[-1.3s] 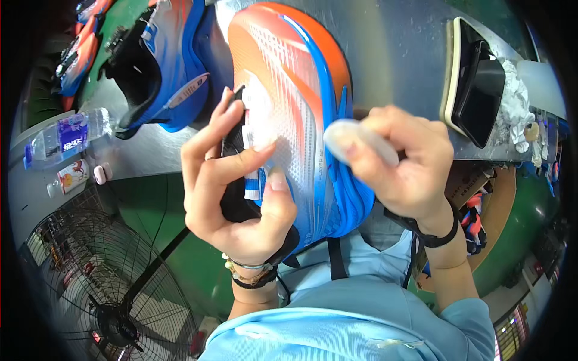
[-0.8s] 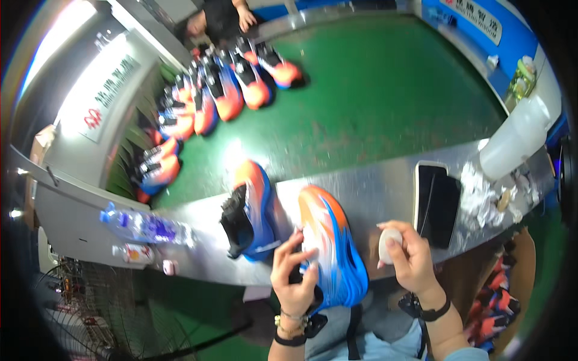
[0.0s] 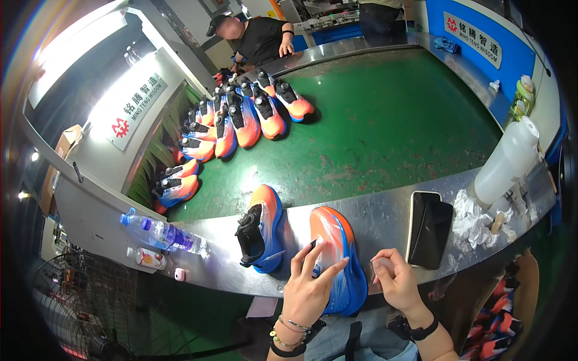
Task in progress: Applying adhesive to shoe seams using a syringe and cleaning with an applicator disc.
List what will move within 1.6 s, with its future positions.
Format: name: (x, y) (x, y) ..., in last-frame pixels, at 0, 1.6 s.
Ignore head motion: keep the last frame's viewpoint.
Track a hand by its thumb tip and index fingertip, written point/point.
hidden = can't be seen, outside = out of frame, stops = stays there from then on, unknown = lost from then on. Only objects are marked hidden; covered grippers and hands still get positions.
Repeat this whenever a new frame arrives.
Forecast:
white applicator disc: (383, 268) (372, 260)
right hand: (375, 264)/(374, 260) (360, 250)/(367, 250)

